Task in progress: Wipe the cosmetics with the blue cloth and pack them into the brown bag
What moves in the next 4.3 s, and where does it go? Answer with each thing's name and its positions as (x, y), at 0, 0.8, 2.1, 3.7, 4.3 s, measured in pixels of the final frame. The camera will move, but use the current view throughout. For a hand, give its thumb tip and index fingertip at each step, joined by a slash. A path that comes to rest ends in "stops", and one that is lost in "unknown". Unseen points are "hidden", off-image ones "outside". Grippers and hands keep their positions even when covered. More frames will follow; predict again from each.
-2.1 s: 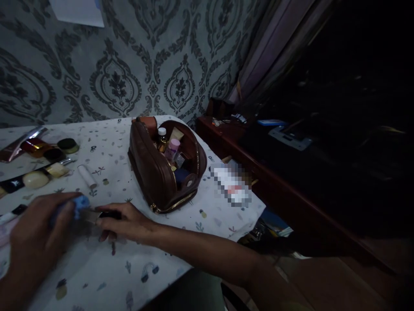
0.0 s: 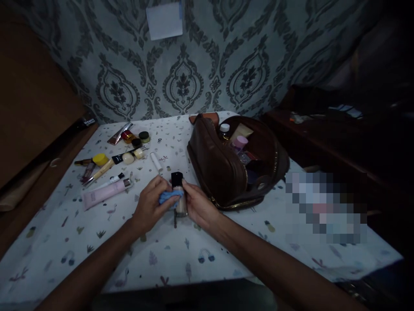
blue cloth: (168, 198) (159, 192) (162, 183) (156, 191) (181, 198)
beige foundation bottle with black cap: (179, 194) (175, 209) (175, 197) (173, 202) (179, 185)
left hand: (178, 195)/(172, 197) (162, 178)/(168, 183) (166, 183)/(170, 173) (156, 172)/(166, 176) (179, 204)/(191, 187)
right hand: (179, 178)/(177, 185) (164, 206)/(165, 194) (172, 190)/(170, 188) (171, 191)/(166, 193) (180, 174)/(174, 182)

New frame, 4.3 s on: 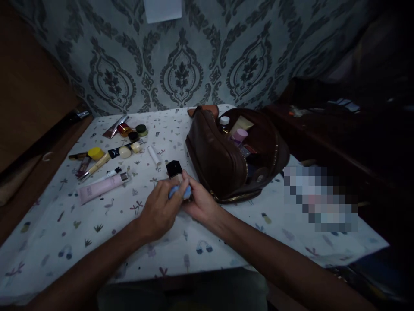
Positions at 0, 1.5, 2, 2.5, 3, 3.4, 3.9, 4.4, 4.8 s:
blue cloth: (180, 191) hidden (219, 159) (219, 162) (219, 165) stops
beige foundation bottle with black cap: (177, 178) (285, 127) (293, 125) (267, 144) (264, 152) (268, 143) (265, 147) (264, 153) hidden
right hand: (179, 167)/(173, 175) (285, 130)/(281, 92) (287, 124)/(286, 112) (269, 147)/(261, 141) (262, 156)/(261, 148) (275, 147)/(257, 139) (277, 144)/(259, 141) (279, 143)/(261, 144) (283, 145)/(272, 149)

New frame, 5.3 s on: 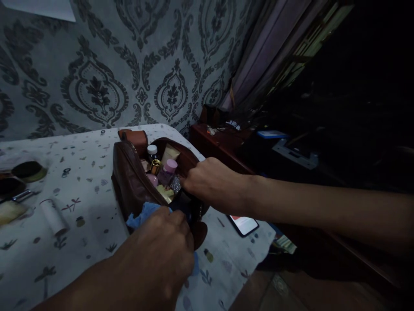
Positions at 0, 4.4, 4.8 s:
blue cloth: (146, 214) (96, 259) outside
left hand: (183, 260)/(184, 246) (89, 262)/(101, 223) outside/(5, 258)
right hand: (197, 188)/(191, 190) (69, 303)/outside (66, 309)/outside

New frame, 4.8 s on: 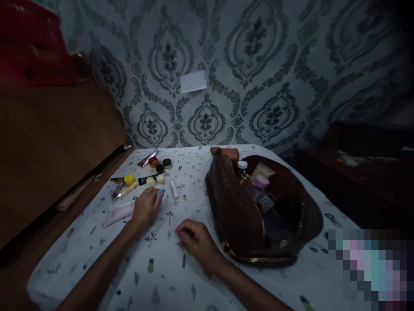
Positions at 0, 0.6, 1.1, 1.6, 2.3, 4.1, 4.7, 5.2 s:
blue cloth: (159, 197) (117, 214) (128, 211) (151, 208) (168, 203) hidden hidden (177, 222)
pink tube with silver cap: (120, 213) (133, 208) (140, 206) (160, 224) (151, 231) (158, 210) (157, 212) (175, 196)
left hand: (162, 193)/(163, 197) (115, 201)/(119, 200) (129, 212)/(127, 210) (155, 202)/(154, 199) (171, 200)/(169, 201) unknown
right hand: (182, 235)/(177, 238) (179, 235)/(175, 238) (179, 236)/(174, 239) (173, 230)/(170, 223) (148, 276)/(150, 240) (181, 215)/(178, 222) (168, 235)/(176, 237) (180, 224)/(183, 222)

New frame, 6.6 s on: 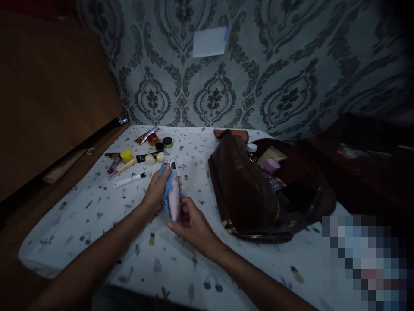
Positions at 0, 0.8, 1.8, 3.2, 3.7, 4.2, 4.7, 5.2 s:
blue cloth: (167, 187) (179, 193) hidden (186, 208) (186, 209) (181, 211) (167, 188) (169, 188)
pink tube with silver cap: (174, 193) (188, 177) (184, 207) (202, 186) (200, 187) (199, 185) (189, 207) (185, 210)
left hand: (171, 163)/(174, 175) (192, 188)/(187, 188) unknown
right hand: (166, 223)/(173, 208) (181, 201)/(183, 210) (185, 195)/(179, 200) (205, 183)/(203, 180) (198, 187)/(203, 179) (196, 191)/(196, 183) (189, 199)/(182, 196) (177, 212)/(179, 201)

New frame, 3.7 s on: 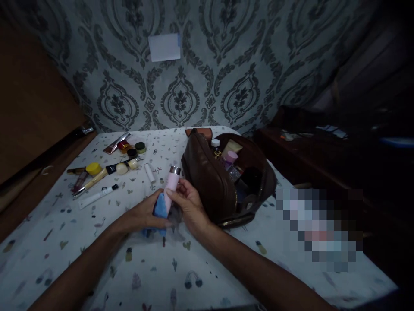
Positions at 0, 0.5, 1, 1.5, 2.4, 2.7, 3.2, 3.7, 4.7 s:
blue cloth: (159, 213) (155, 217) (137, 196) (140, 196) (184, 191) (220, 177) (204, 186) (203, 189) (206, 189)
pink tube with silver cap: (171, 188) (170, 186) (161, 210) (159, 214) (228, 201) (284, 184) (296, 194) (230, 152) (219, 149)
left hand: (172, 223)/(176, 192) (169, 202)/(173, 196) (144, 173)/(149, 170) (150, 181)/(148, 192) (188, 160)/(185, 172) (237, 158)/(230, 155) (212, 178)/(219, 176) (210, 178)/(217, 176) (213, 181)/(222, 174)
right hand: (167, 189)/(173, 180) (166, 193)/(168, 185) (158, 203)/(154, 201) (150, 218)/(152, 206) (246, 236)/(234, 200) (323, 192)/(299, 172) (330, 202)/(310, 179) (237, 149)/(225, 147) (221, 155)/(216, 141)

